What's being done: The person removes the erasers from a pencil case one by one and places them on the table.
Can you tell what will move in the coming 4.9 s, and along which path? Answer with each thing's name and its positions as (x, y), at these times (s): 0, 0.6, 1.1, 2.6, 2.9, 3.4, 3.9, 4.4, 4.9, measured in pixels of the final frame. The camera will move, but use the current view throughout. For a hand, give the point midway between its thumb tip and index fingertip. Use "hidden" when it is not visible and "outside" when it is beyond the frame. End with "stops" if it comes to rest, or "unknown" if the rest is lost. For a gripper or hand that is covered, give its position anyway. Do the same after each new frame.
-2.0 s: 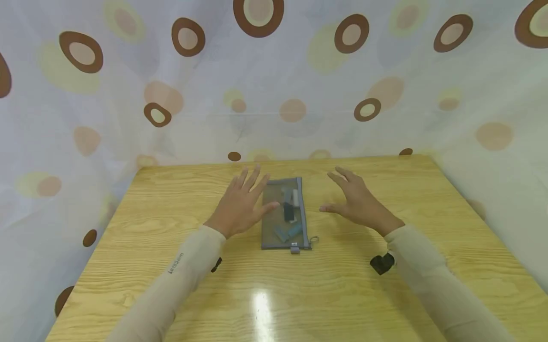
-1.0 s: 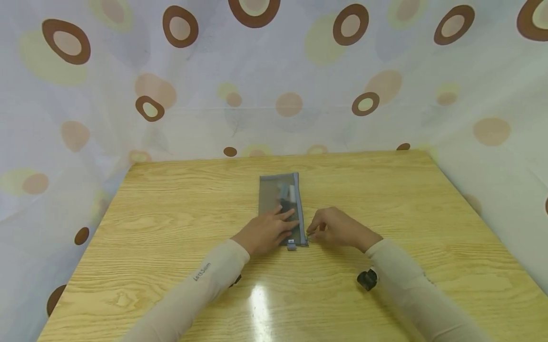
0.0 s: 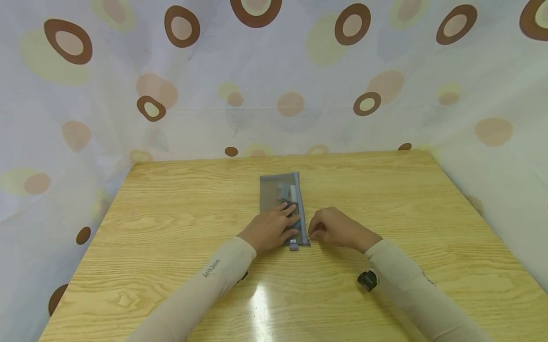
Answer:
right hand: (315, 234) (316, 229) (315, 225) (314, 219) (315, 217) (314, 213) (314, 208) stops

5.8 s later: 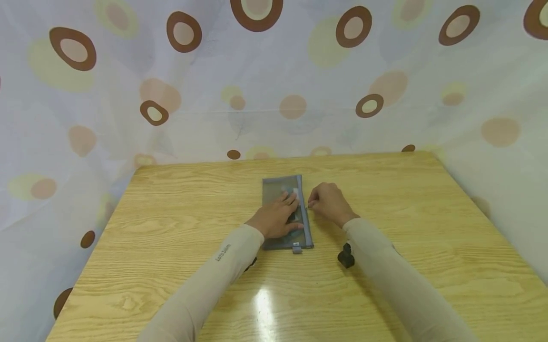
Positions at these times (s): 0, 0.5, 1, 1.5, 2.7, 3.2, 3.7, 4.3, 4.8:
right hand: (315, 204) (314, 203) (315, 202) (315, 200) (313, 194) (314, 195) (313, 193) (313, 187) (313, 183)

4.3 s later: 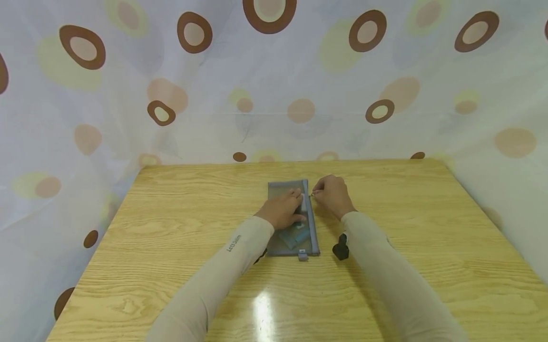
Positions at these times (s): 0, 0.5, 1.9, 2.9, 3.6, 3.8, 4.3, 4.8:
right hand: (320, 192) (320, 188) (319, 181) (318, 178) (319, 181) (320, 182) (322, 176) (335, 177)

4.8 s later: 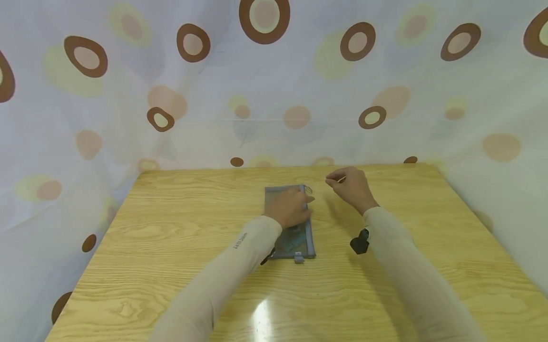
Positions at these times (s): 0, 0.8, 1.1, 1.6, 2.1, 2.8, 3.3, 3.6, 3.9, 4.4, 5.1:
left hand: (316, 204) (317, 210) (316, 208) (312, 206) (308, 205) (307, 205) (307, 203) (307, 204) (306, 204) (301, 204) (293, 198)
right hand: (330, 180) (334, 183) (333, 184) (330, 187) (320, 202) (313, 216) stops

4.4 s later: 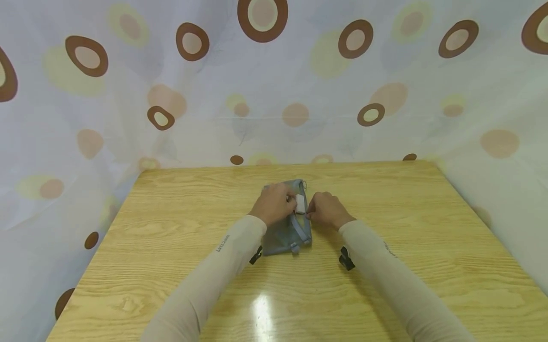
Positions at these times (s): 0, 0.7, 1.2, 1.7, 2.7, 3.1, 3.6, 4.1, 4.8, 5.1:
left hand: (300, 201) (293, 195) (289, 198) (282, 199) (273, 207) stops

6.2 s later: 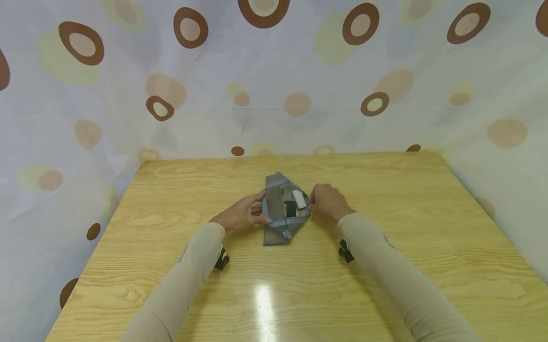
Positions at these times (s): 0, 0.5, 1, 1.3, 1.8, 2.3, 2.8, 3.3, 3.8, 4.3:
right hand: (320, 207) (315, 206) (316, 199) (309, 196) (303, 200) stops

